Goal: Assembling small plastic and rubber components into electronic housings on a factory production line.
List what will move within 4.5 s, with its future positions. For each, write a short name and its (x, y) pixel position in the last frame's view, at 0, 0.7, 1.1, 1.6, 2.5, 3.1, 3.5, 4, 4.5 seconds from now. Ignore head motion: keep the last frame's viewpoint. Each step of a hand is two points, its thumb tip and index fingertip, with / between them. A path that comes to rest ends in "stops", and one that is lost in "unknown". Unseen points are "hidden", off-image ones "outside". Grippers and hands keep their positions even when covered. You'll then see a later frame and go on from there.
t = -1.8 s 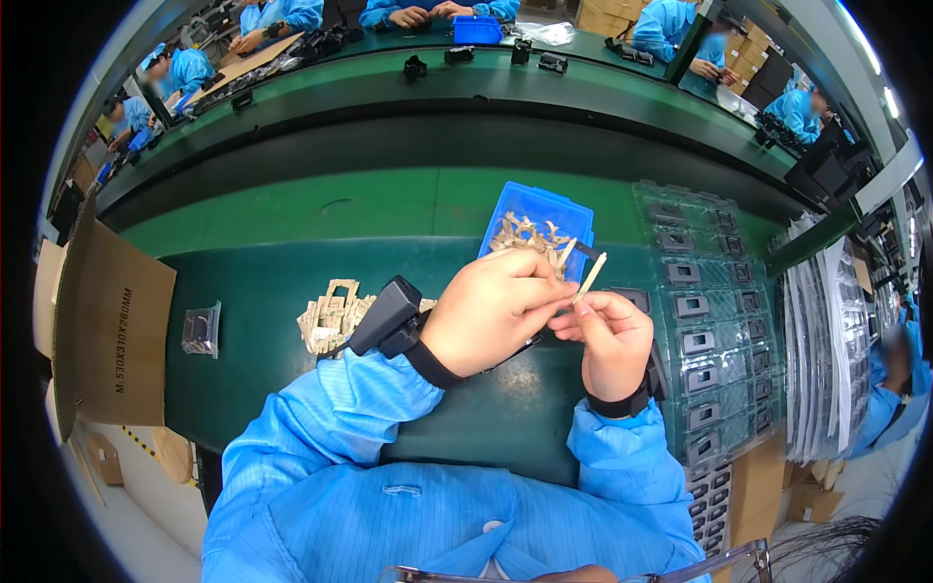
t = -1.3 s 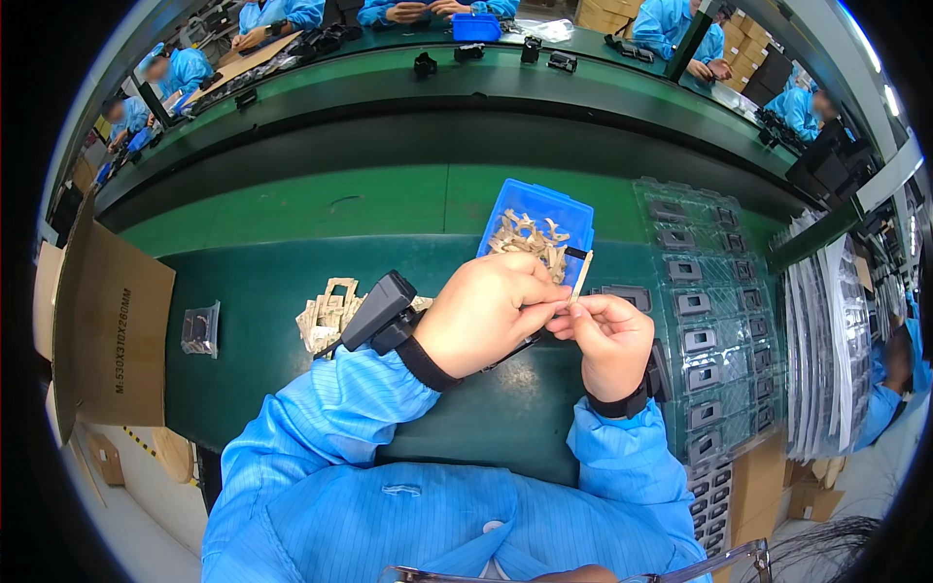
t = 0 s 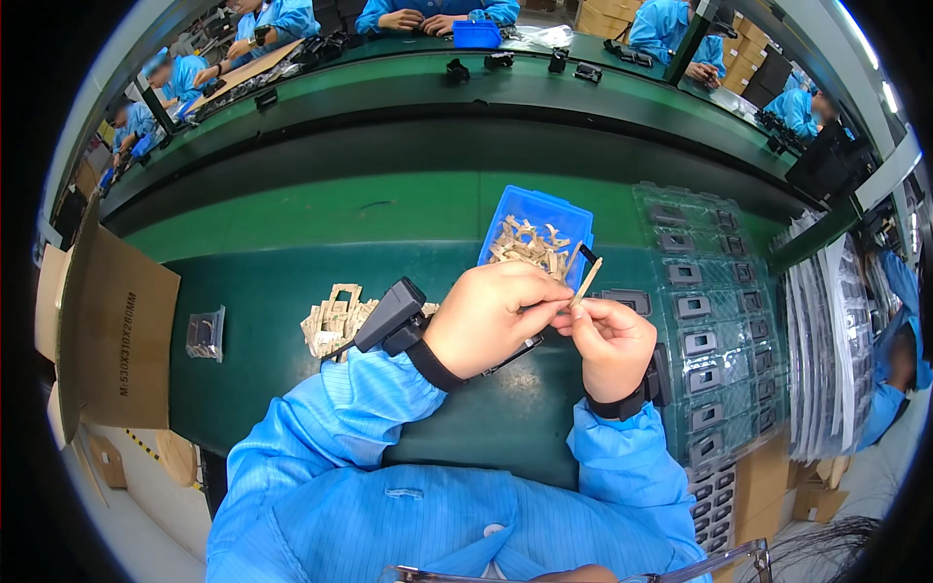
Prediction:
black adhesive gasket with tan backing: (580, 274) (580, 276) (584, 275) (580, 280) (578, 273) (572, 279) (576, 267) (576, 288) (601, 378)
left hand: (553, 306)/(566, 290) (553, 307)/(563, 294) (556, 302)/(567, 287) (554, 311)/(565, 297) (551, 297)/(553, 287) (546, 301)/(545, 292) (507, 245)/(507, 238) (551, 284)/(560, 270) (583, 394)/(604, 367)
right hand: (573, 312)/(570, 302) (566, 314)/(566, 304) (570, 311)/(567, 303) (566, 315)/(564, 307) (566, 308)/(564, 298) (560, 314)/(560, 305) (574, 301)/(573, 298) (585, 304)/(574, 292) (612, 403)/(612, 388)

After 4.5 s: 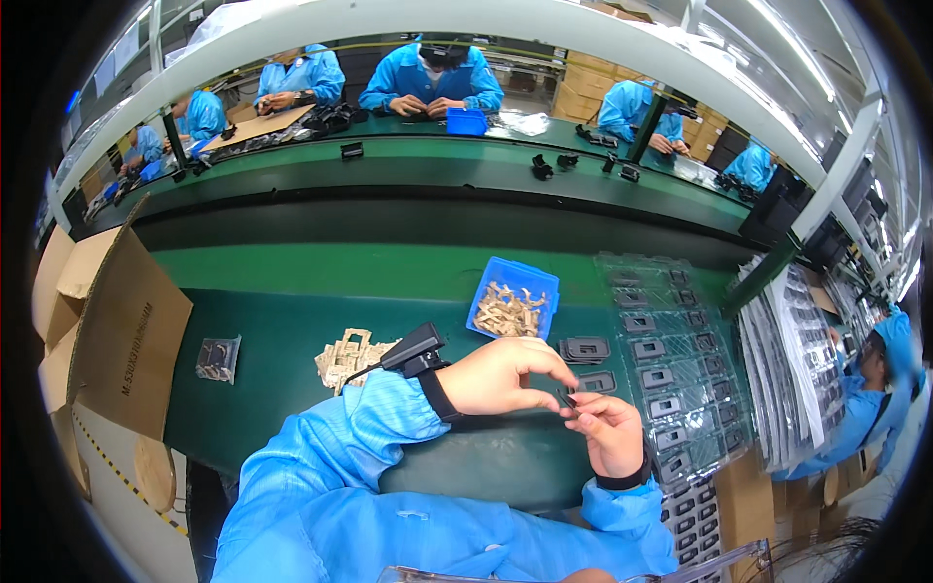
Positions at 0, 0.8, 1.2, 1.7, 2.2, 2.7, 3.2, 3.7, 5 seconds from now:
black adhesive gasket with tan backing: (569, 398) (627, 405) (570, 426) (519, 439) (519, 437) (520, 439) (518, 440) (515, 438) (540, 311)
dark gray plastic housing cover: (595, 383) (589, 379) (514, 439) (513, 440) (515, 438) (516, 438) (515, 442) (515, 438) (540, 311)
left hand: (555, 409)/(570, 387) (580, 393)/(584, 379) (504, 455)/(514, 417) (497, 463)/(507, 426) (497, 457)/(509, 430) (492, 459)/(502, 439) (497, 473)/(497, 461) (497, 441)/(505, 414) (537, 302)/(541, 296)
right hand: (581, 420)/(579, 408) (620, 423)/(634, 408) (575, 441)/(590, 414) (532, 457)/(536, 423) (528, 456)/(532, 422) (526, 461)/(530, 424) (527, 451)/(528, 419) (524, 446)/(538, 418) (558, 300)/(557, 298)

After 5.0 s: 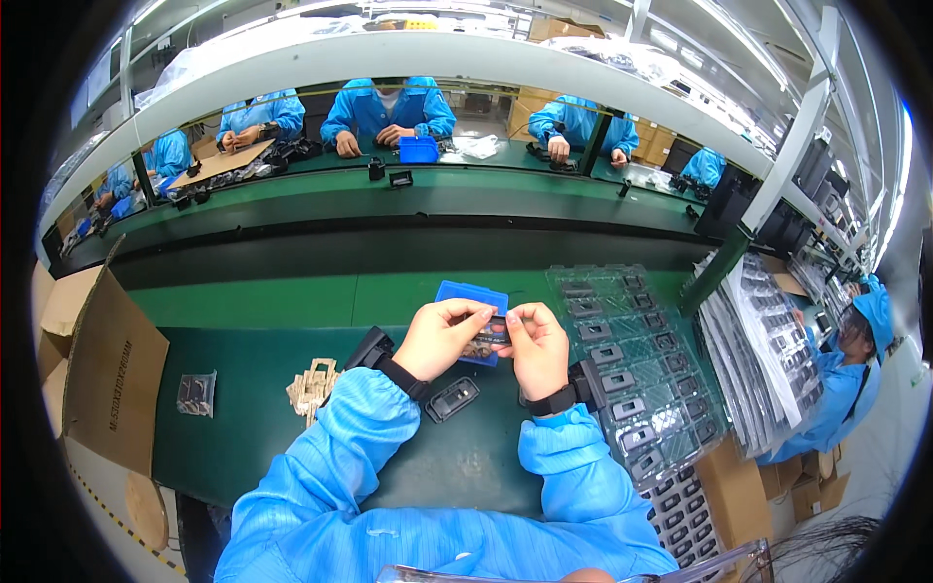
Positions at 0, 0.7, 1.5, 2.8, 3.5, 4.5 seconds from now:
black adhesive gasket with tan backing: (491, 329) (479, 325) (493, 334) (492, 350) (484, 352) (486, 315)
dark gray plastic housing cover: (491, 329) (479, 325) (493, 334) (493, 351) (485, 354) (486, 317)
left hand: (487, 321)/(491, 316) (464, 318)/(464, 315) (469, 321)/(473, 307) (489, 343)/(493, 333) (478, 328)/(473, 325) (482, 346)/(483, 335)
right hand: (508, 317)/(507, 316) (483, 356)/(489, 342) (512, 333)/(509, 325) (519, 335)/(503, 333) (496, 341)/(493, 328) (490, 358)/(494, 325)

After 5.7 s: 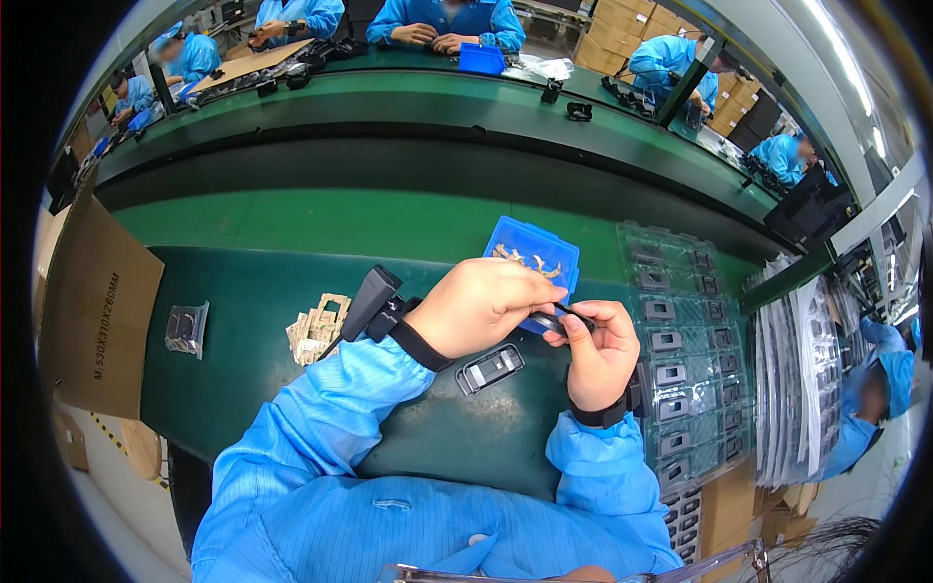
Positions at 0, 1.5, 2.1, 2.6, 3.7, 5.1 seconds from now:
dark gray plastic housing cover: (561, 319) hidden hidden hidden (603, 334) (603, 334)
black adhesive gasket with tan backing: hidden hidden (531, 338) (559, 313) (550, 310) (536, 300)
left hand: (537, 307)/(558, 294) (413, 333)/(402, 322) (524, 321)/(527, 311) (501, 269)/(502, 263) (532, 323)/(531, 320) (531, 317)/(515, 312)
right hand: (566, 318)/(575, 306) (569, 308)/(555, 305) (537, 323)/(526, 319) (570, 302)/(559, 300) (552, 328)/(542, 312) (527, 312)/(535, 315)

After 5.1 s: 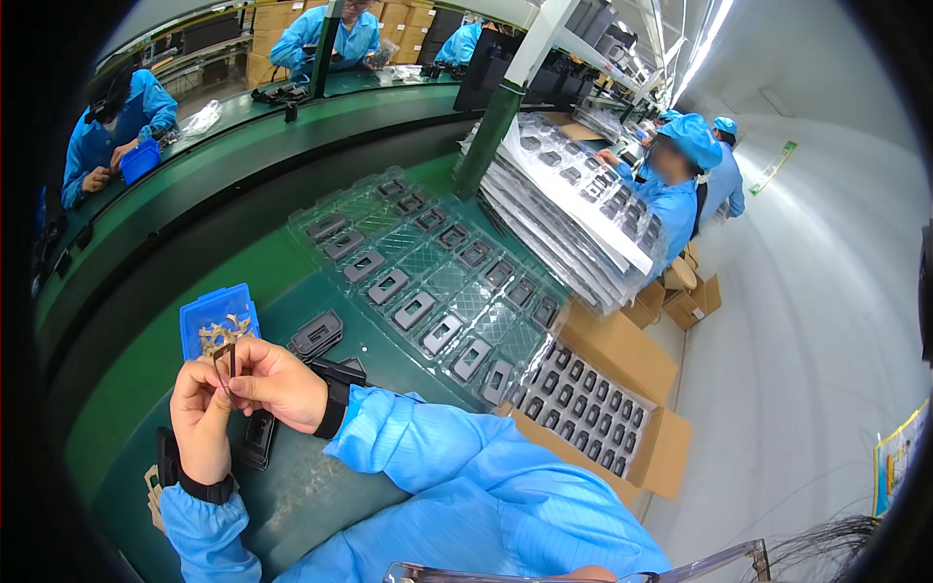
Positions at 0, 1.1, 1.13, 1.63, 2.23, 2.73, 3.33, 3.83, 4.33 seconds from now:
black adhesive gasket with tan backing: (224, 364) (289, 394) (293, 399) (354, 420) (363, 455) (356, 462) (353, 461) (349, 456) (356, 454)
dark gray plastic housing cover: hidden hidden hidden (330, 386) (353, 464) (351, 467) (348, 463) (346, 459) (354, 456)
left hand: (227, 384)/(219, 388) (280, 428)/(270, 367) (288, 440)/(277, 377) (359, 444)/(343, 392) (352, 490)/(341, 469) (354, 491)/(343, 465) (349, 493)/(343, 469) (352, 468)/(340, 445) (340, 454)/(331, 431)
right hand: (229, 379)/(236, 376) (291, 377)/(287, 383) (298, 383)/(294, 389) (373, 441)/(363, 406) (389, 456)/(381, 432) (379, 465)/(361, 442) (380, 466)/(355, 435) (379, 441)/(367, 414) (366, 450)/(364, 427)

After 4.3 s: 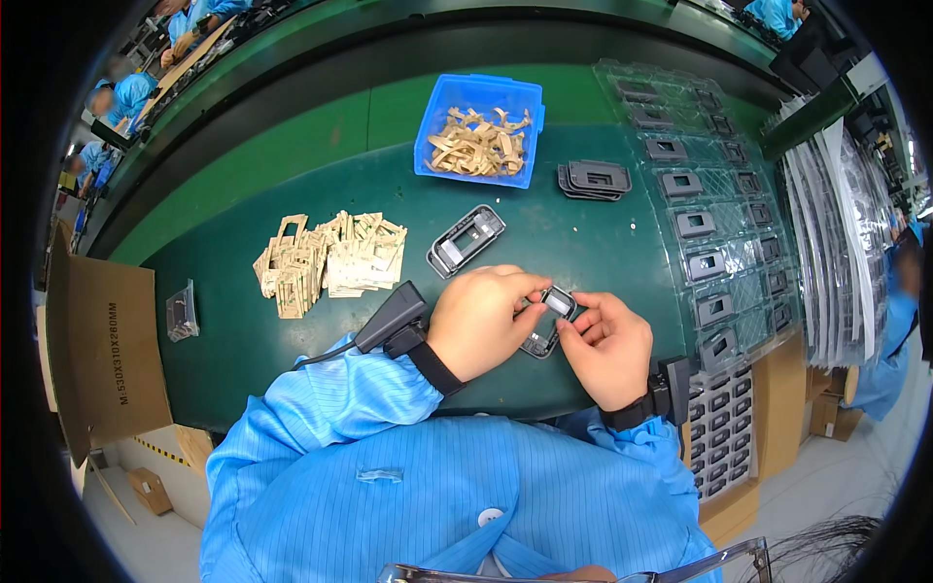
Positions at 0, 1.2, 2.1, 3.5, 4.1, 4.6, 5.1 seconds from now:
black adhesive gasket with tan backing: (550, 319) (500, 139) (510, 129) (522, 144) (534, 158) (522, 167) (568, 126)
dark gray plastic housing cover: (548, 321) (500, 139) (509, 129) (522, 144) (533, 157) (522, 167) (568, 126)
left hand: (535, 309)/(543, 281) (487, 127)/(482, 109) (479, 121)/(477, 115) (477, 129)/(483, 99) (508, 161)/(522, 141) (511, 157)/(525, 146) (463, 194)/(458, 182)
right hand: (561, 322)/(574, 299) (523, 138)/(528, 126) (520, 171)/(538, 142) (554, 139)/(549, 132) (534, 159)/(542, 147) (566, 144)/(541, 147) (572, 127)/(583, 121)

